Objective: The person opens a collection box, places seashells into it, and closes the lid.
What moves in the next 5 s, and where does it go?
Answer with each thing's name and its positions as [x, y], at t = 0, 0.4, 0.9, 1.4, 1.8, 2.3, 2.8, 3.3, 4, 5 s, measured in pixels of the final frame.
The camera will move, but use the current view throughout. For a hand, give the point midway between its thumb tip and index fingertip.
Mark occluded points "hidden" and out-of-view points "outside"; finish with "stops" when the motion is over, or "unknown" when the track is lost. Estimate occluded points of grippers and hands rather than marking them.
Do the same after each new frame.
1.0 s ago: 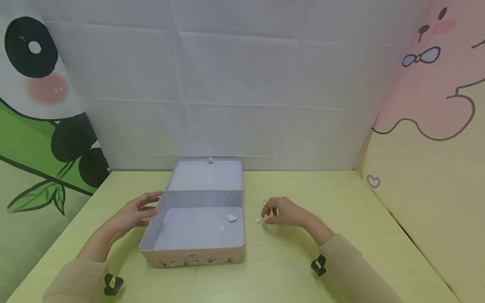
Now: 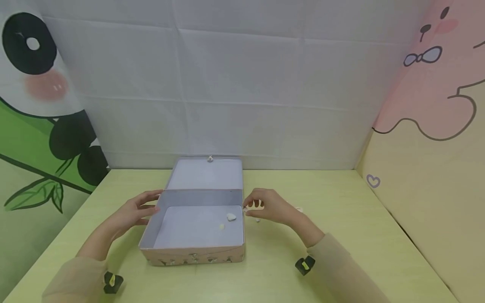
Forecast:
small gray-rimmed seashell: [246, 210] [239, 211] [235, 214] [238, 227] stops
tiny white seashell: [258, 220] [258, 220] [258, 220] [258, 220] [258, 220] [258, 220] [258, 220] [258, 219] [257, 217] [240, 209]
right hand: [239, 210] [231, 212] [229, 214] [232, 210] [241, 206] [250, 211] [251, 218] [252, 219] [251, 217] [235, 209]

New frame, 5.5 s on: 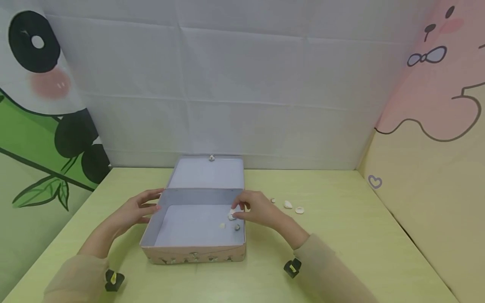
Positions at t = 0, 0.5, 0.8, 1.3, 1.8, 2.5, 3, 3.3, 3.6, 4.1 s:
tiny white seashell: [232, 211] [234, 229] stops
right hand: [227, 212] [227, 211] [230, 209] [246, 202] [259, 197] [265, 203] [265, 206] [265, 206] [265, 206] [265, 202]

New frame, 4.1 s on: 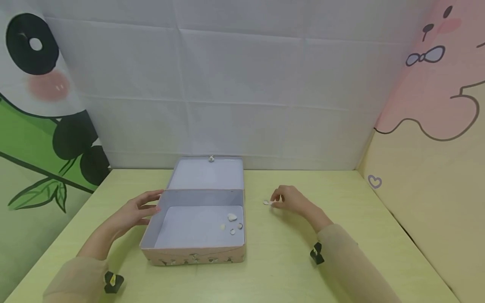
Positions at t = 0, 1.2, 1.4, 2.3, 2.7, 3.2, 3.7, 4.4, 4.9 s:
small thin white seashell: [271, 203] [255, 198] [249, 199] [230, 213] [230, 236] hidden hidden hidden hidden
right hand: [264, 203] [249, 200] [244, 201] [225, 215] [224, 215] [232, 207] [247, 198] [263, 194] [267, 196]

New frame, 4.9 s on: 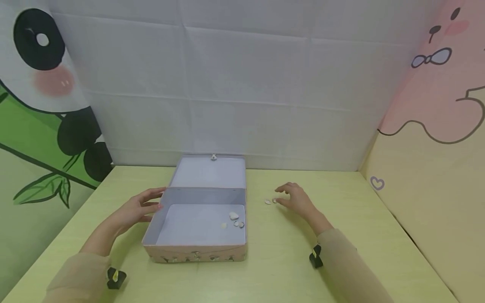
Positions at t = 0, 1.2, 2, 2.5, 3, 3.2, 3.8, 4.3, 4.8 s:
white seashell with dark edge: [274, 201] [274, 200] [274, 198] [271, 193] [262, 193] [258, 194] [244, 199] [231, 210] [238, 235]
right hand: [269, 195] [267, 201] [268, 198] [264, 195] [256, 196] [251, 197] [237, 201] [226, 212] [226, 211]

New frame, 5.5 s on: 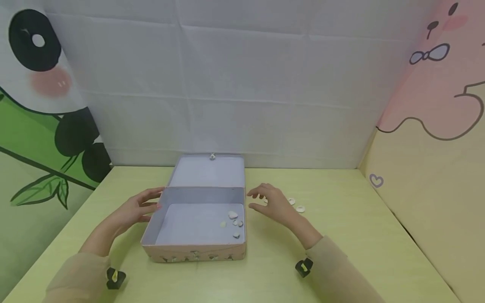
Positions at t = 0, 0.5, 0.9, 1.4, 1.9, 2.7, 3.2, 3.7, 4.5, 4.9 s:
small flat white seashell: [267, 200] [267, 200] [267, 200] [267, 200] [267, 200] [266, 204] [261, 203] [262, 204] [261, 197] [256, 195]
right hand: [242, 200] [253, 196] [258, 195] [259, 199] [259, 200] [263, 203] [254, 203] [255, 204] [255, 199] [249, 197]

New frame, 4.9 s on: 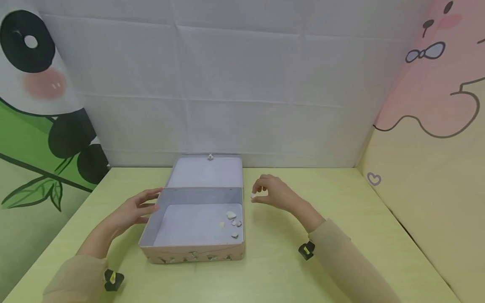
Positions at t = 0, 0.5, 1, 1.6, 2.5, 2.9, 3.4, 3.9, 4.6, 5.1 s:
small flat white seashell: [253, 195] [240, 201] [228, 211] [235, 230] stops
right hand: [246, 198] [234, 204] [221, 212] [224, 210] [263, 198] [280, 198] [289, 202] stops

